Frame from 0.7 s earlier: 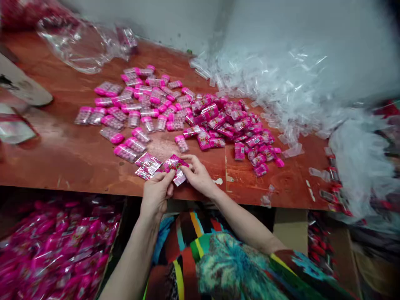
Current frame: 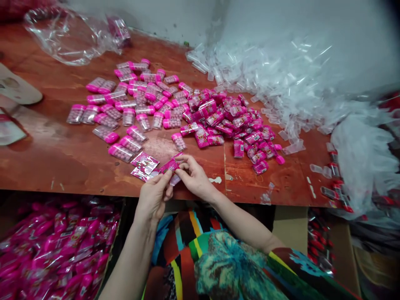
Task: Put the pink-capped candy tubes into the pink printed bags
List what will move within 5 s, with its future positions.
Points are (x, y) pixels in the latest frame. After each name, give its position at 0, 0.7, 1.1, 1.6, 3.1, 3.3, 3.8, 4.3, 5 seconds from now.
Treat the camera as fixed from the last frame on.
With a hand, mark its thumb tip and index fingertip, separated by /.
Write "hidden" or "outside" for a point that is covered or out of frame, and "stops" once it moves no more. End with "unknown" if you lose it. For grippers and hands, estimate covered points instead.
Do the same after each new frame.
pink-capped candy tube: (179, 141) (178, 141) (180, 141) (181, 173) (187, 176) (188, 178) (187, 182) stops
pink printed bag: (169, 168) (157, 168) (153, 166) (161, 165) (173, 170) (174, 170) (172, 173) (174, 174) (179, 179)
left hand: (177, 171)/(169, 183) (160, 167)/(153, 180) (157, 160)/(148, 178) (165, 163)/(160, 179) (186, 173)/(184, 192) (185, 173)/(185, 190) (181, 172)/(182, 185) (188, 175)/(184, 187) (176, 171)/(173, 173)
right hand: (174, 172)/(173, 163) (177, 142)/(176, 141) (175, 147)/(177, 136) (174, 179)/(181, 164) (184, 184)/(179, 167) (185, 187)/(182, 167) (186, 188)/(181, 169) (185, 189)/(179, 171) (190, 189)/(183, 174)

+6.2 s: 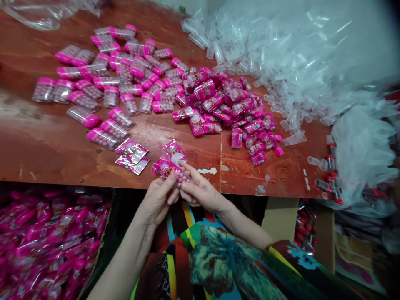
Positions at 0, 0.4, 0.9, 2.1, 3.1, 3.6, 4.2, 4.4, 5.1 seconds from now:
pink-capped candy tube: (102, 138) (102, 138) (102, 138) (102, 138) (102, 138) (102, 138) (103, 148) (123, 148) (177, 156)
pink printed bag: (173, 151) (173, 151) (173, 151) (160, 160) (138, 146) (82, 161) (42, 171) (58, 164) (155, 141)
left hand: (180, 171)/(175, 194) (178, 167)/(176, 180) (181, 175)/(176, 189) (170, 165)/(165, 165) (147, 151)/(146, 164) (92, 163)/(92, 179) (68, 173)/(53, 181) (84, 167)/(68, 175) (163, 149)/(158, 159)
right hand: (178, 185)/(174, 164) (174, 184)/(173, 161) (176, 181)/(171, 170) (169, 170)/(161, 167) (144, 152)/(143, 139) (99, 156)/(85, 155) (104, 152)/(105, 144) (123, 155)/(118, 143) (171, 161)/(178, 152)

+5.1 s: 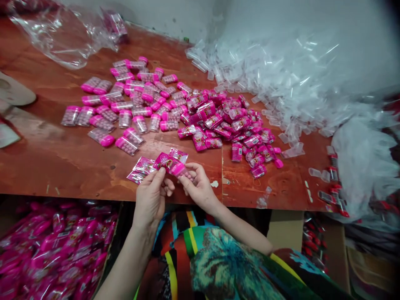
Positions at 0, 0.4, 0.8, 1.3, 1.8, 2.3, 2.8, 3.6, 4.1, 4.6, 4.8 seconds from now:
pink-capped candy tube: (126, 146) (126, 146) (126, 146) (126, 146) (126, 146) (126, 146) (126, 146) (124, 148) (138, 152) (186, 160) (196, 163)
pink printed bag: (165, 163) (172, 162) (172, 162) (178, 170) (177, 175) hidden hidden hidden hidden hidden hidden
pink printed bag: (178, 156) (178, 156) (178, 156) (178, 156) (178, 156) (176, 157) (166, 166) (101, 178) (101, 179) (156, 163) (168, 162)
left hand: (172, 168)/(166, 175) (188, 168)/(184, 180) (185, 167)/(181, 183) (194, 178)/(188, 188) (188, 179)/(181, 192) unknown
right hand: (178, 177)/(184, 168) (181, 182)/(185, 169) (191, 176)/(184, 169) (189, 175)/(182, 166) (182, 185)/(178, 176) (182, 155)/(180, 152) (172, 167)/(177, 165) (124, 147)/(121, 147) (133, 151)/(128, 148) (180, 167)/(184, 155) (195, 163)/(195, 161)

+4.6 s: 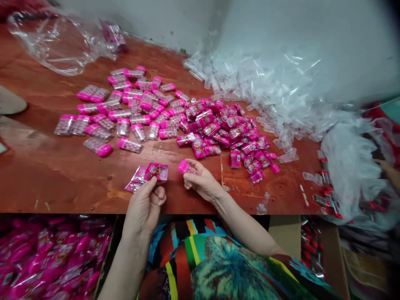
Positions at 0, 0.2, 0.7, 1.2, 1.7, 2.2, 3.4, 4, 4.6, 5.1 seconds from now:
pink-capped candy tube: (187, 168) (197, 171) (198, 177) (195, 186) (193, 183) (192, 183) (193, 182) (177, 190) hidden hidden
pink printed bag: (157, 172) (170, 171) (183, 171) (184, 174) (181, 174) (180, 175) (188, 177) (175, 190) hidden hidden
left hand: (161, 175)/(155, 181) (177, 172)/(169, 179) (188, 173)/(183, 180) (200, 178)/(195, 187) (196, 176)/(190, 194) (193, 176)/(189, 192) (201, 183)/(199, 197) (185, 190)/(175, 183) (46, 277)/(18, 287) (146, 185)/(147, 182)
right hand: (183, 176)/(185, 163) (198, 172)/(197, 169) (207, 171)/(196, 177) (198, 178)/(196, 174) (199, 185)/(190, 177) (198, 186)/(192, 174) (199, 182)/(192, 175) (179, 198)/(174, 188) (153, 178)/(152, 175) (154, 173)/(155, 171)

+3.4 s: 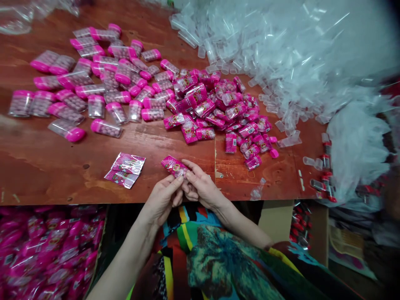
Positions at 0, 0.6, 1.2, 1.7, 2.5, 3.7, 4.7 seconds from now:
pink-capped candy tube: (179, 171) (161, 180) hidden hidden hidden hidden hidden
pink-capped candy tube: (106, 128) (106, 128) (106, 128) (106, 128) (106, 128) (124, 140) (160, 170)
pink printed bag: (173, 166) (159, 180) hidden hidden hidden hidden hidden
pink printed bag: hidden hidden (128, 170) (126, 168) (121, 166) (75, 173) (135, 165)
left hand: (186, 173)/(186, 187) (168, 181)/(161, 172) (25, 269)/outside (124, 176)/(127, 172) (132, 166)/(131, 168) (88, 168)/(78, 190) (144, 164)/(144, 176)
right hand: (185, 172)/(179, 162) (161, 190)/(159, 177) (136, 166)/(136, 164) (137, 161)/(139, 158) (133, 161)/(137, 161) (118, 145)/(124, 141) (156, 171)/(163, 168)

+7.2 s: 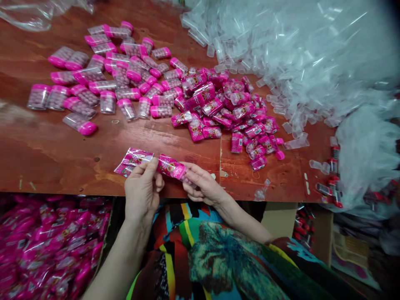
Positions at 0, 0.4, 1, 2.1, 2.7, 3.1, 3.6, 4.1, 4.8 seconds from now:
pink-capped candy tube: (184, 173) (184, 173) (178, 169) (101, 198) hidden hidden hidden hidden hidden
pink printed bag: (170, 167) (169, 167) (172, 165) (104, 198) hidden hidden hidden hidden hidden
pink printed bag: hidden hidden hidden hidden (144, 156) (152, 160) (153, 168) (138, 160) (129, 177)
left hand: (161, 154)/(154, 168) (182, 167)/(179, 182) (183, 170)/(181, 183) (111, 199)/(97, 189) (119, 184)/(119, 179) (146, 162)/(145, 172) (148, 165)/(142, 183) (132, 152)/(133, 168) unknown

